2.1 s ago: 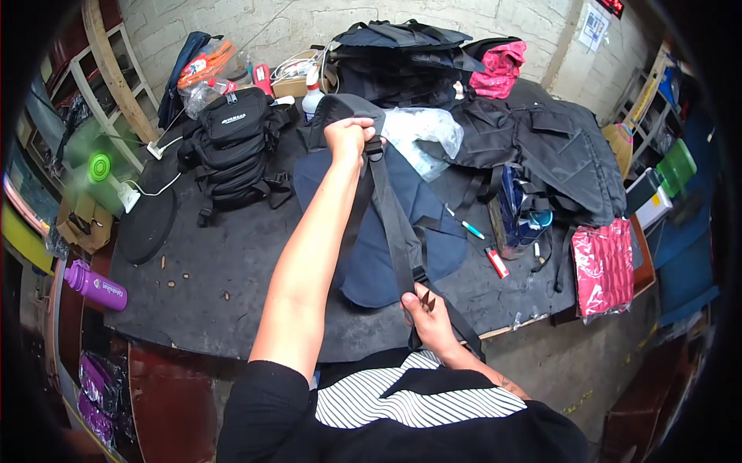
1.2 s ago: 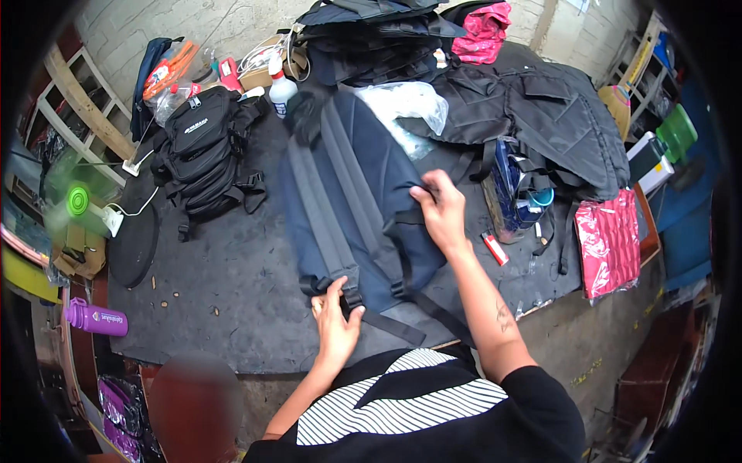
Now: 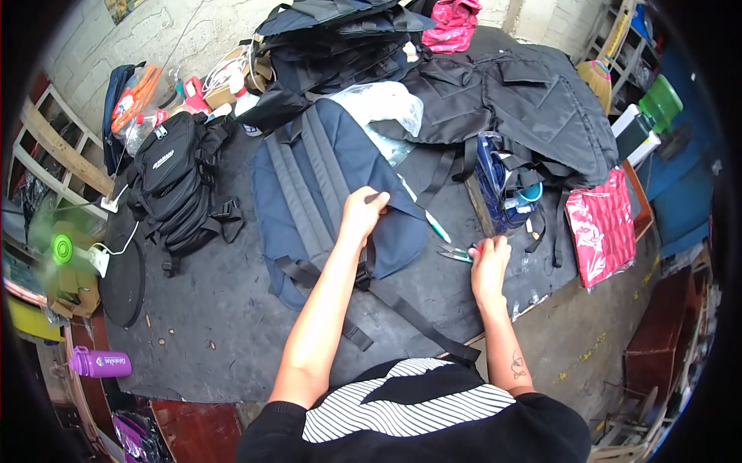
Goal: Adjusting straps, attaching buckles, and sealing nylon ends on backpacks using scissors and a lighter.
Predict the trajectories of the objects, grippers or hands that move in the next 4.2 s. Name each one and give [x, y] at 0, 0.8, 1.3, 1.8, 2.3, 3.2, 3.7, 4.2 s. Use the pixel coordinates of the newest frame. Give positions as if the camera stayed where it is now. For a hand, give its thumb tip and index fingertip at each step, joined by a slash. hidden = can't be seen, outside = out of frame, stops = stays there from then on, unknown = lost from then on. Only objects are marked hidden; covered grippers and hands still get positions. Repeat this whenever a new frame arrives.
navy backpack with gray straps: [332, 199] [314, 203] [314, 204] [313, 210] [320, 212] [321, 241] [325, 242] [324, 230]
red lighter: [473, 250] [402, 223] [400, 226] [403, 252] [406, 283] [396, 295] [426, 206] [424, 220]
left hand: [387, 196]/[383, 201] [368, 194]/[379, 196] [368, 197]/[376, 207] [360, 192]/[360, 193] [354, 245]/[349, 236] [314, 182]/[311, 179] [390, 224]/[401, 227] [392, 180]/[396, 180]
right hand: [475, 249]/[482, 243] [386, 217]/[401, 214] [388, 222]/[401, 219] [412, 209]/[416, 221] [385, 296]/[384, 281] [371, 298]/[379, 287] [403, 199]/[409, 194] [403, 215]/[409, 209]

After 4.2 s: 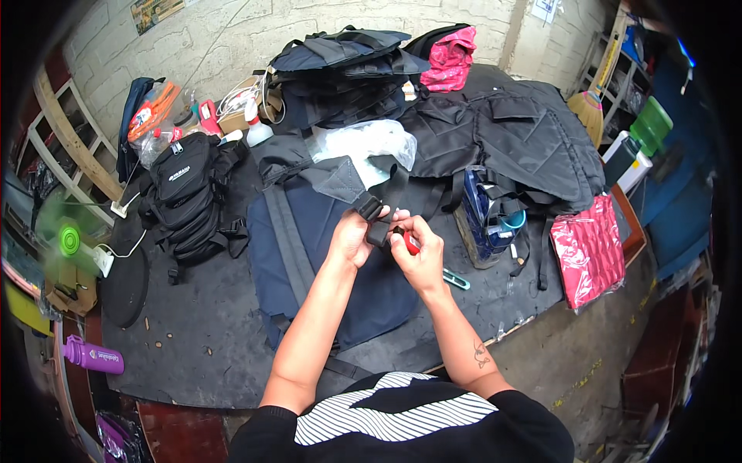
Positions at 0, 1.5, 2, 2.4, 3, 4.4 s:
teal thread snips: [456, 279] [456, 279] [456, 279] [456, 279] [456, 279] [438, 258]
left hand: [384, 207]/[388, 207] [385, 208]/[387, 201] [396, 207]/[386, 200] [372, 188]/[400, 204] [361, 181]/[397, 207] [398, 233]/[398, 229]
right hand: [393, 238]/[399, 233] [394, 226]/[394, 228] [418, 225]/[409, 231] [393, 236]/[402, 231] [396, 239]/[402, 230] [437, 242]/[430, 243]

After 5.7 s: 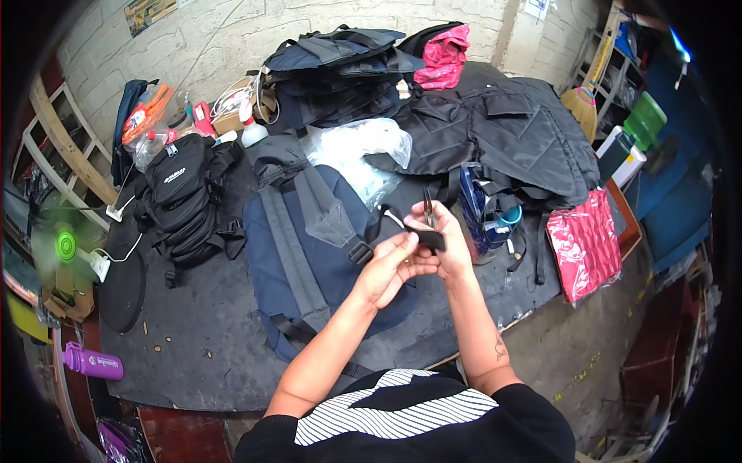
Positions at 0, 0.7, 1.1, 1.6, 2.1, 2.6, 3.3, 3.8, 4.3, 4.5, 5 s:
navy backpack with gray straps: [321, 252] [321, 255] [325, 252] [319, 254] [323, 247] [315, 247] [316, 247] [352, 225] stops
teal thread snips: [429, 212] [429, 219] [434, 255] hidden hidden hidden hidden [427, 197] [388, 260] [396, 260] [394, 257]
left hand: [405, 234]/[422, 237] [423, 275]/[432, 273] [362, 400]/[335, 379] [385, 263]/[378, 254] [388, 256]/[383, 255] [383, 260]/[381, 253] [382, 255]/[381, 249] [341, 231]/[339, 215] [315, 285]/[320, 279] [320, 280]/[307, 269] [345, 280]/[347, 278]
right hand: [412, 221]/[417, 210] [413, 228]/[419, 221] [420, 260]/[428, 255] [422, 263]/[425, 254] [402, 258]/[400, 253] [397, 257]/[393, 247] [394, 251]/[392, 244] [419, 215]/[429, 187] [382, 273]/[377, 255] [393, 272]/[387, 256] [384, 290]/[390, 258]

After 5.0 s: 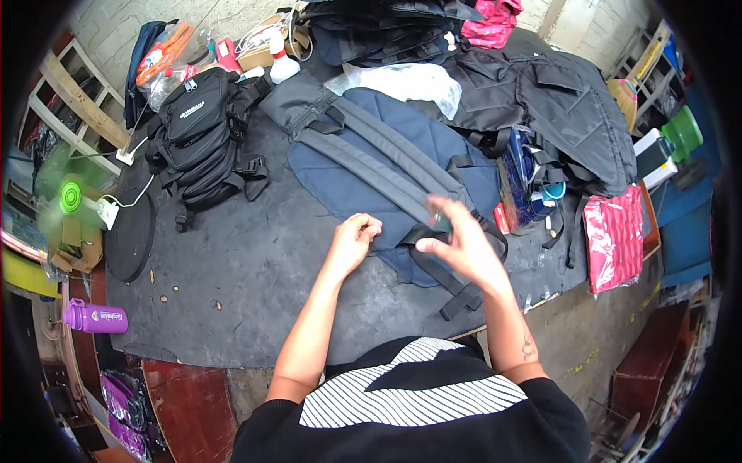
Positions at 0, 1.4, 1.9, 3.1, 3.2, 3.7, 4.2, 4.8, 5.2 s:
teal thread snips: [437, 213] [415, 250] [411, 249] [421, 214] [437, 222] [421, 273] [420, 251] [412, 259] [406, 265]
left hand: [377, 231]/[379, 229] [380, 240]/[382, 240] [370, 240]/[376, 236] [349, 233]/[346, 221] [359, 237]/[362, 229] [394, 266]/[374, 214] [384, 263]/[381, 230] [397, 253]/[379, 203] [385, 252]/[373, 207]
right hand: [423, 248]/[432, 214] [411, 258]/[418, 248] [408, 254]/[415, 247] [414, 235]/[425, 217] [433, 239]/[441, 217] [408, 279]/[416, 269] [406, 270]/[426, 239] [419, 216]/[418, 224] [394, 265]/[405, 247]

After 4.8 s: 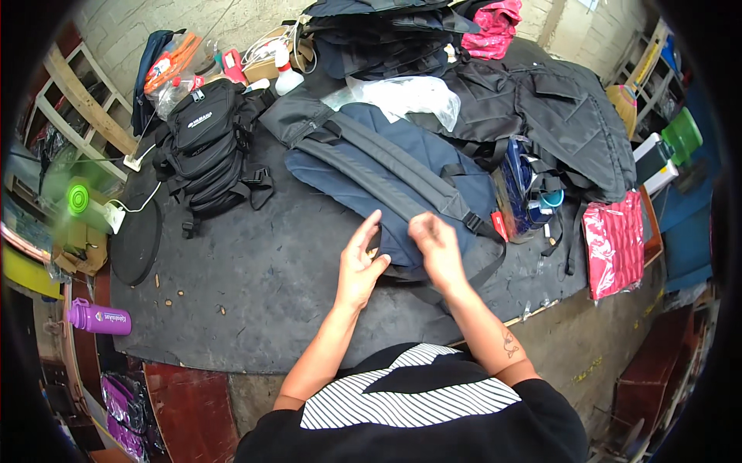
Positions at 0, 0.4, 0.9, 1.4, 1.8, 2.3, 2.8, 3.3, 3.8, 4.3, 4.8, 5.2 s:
navy backpack with gray straps: [388, 183] [387, 181] [386, 182] [383, 179] [383, 179] [387, 184] [390, 188] [365, 181] [367, 172] stops
red lighter: [500, 226] [500, 226] [500, 226] [500, 226] [500, 226] [500, 226] hidden hidden hidden [363, 218] stops
teal thread snips: [406, 265] [399, 271] [383, 261] [412, 233] [397, 241] [430, 262] [443, 264] [457, 265] stops
left hand: [394, 261]/[376, 213] [382, 261]/[370, 217] [387, 258]/[383, 225] [380, 250]/[375, 226] [380, 248]/[376, 225] [374, 237]/[387, 235] [395, 273]/[382, 251] [305, 234]/[310, 228] [314, 207]/[328, 215] [321, 195]/[329, 209] [332, 189]/[335, 203] [326, 188]/[334, 204]
right hand: [415, 225]/[414, 233] [391, 272]/[401, 255] [395, 255]/[397, 246] [412, 250]/[418, 225] [412, 246]/[411, 233] [416, 278]/[418, 251] [490, 220]/[493, 214] [488, 213]/[492, 208] [359, 221]/[361, 216] [344, 217]/[358, 213] stops

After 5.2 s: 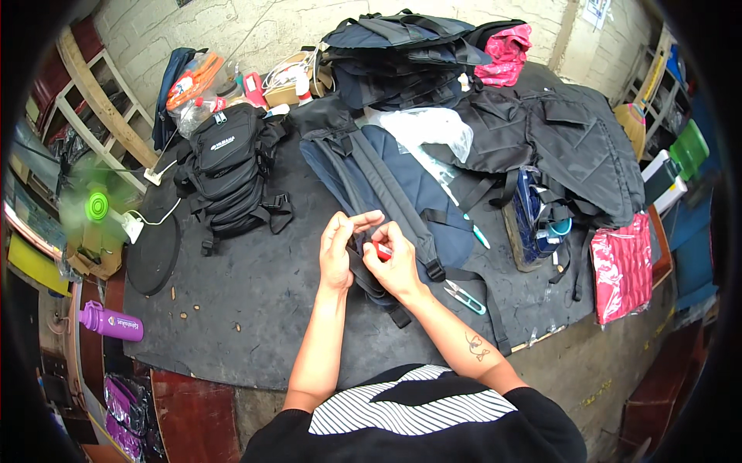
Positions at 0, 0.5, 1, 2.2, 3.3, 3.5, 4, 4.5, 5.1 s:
navy backpack with gray straps: [386, 200] [386, 200] [386, 202] [382, 207] [381, 217] stops
red lighter: [381, 251] [381, 252] [380, 254] [384, 266] [434, 277] [371, 282] hidden hidden [422, 275]
left hand: [347, 218]/[354, 233] [346, 217]/[355, 233] [346, 217]/[356, 233] [377, 271]/[347, 232] [319, 259]/[326, 245] [326, 244]/[353, 240] [315, 255]/[348, 241] [317, 255]/[350, 243] [321, 232]/[334, 232]
right hand: [366, 247]/[381, 240] [366, 249]/[381, 241] [365, 252]/[381, 241] [377, 267]/[388, 251] [415, 282]/[431, 267] [363, 283]/[376, 264] [355, 279]/[362, 260] [356, 279]/[363, 262] [411, 285]/[432, 263]

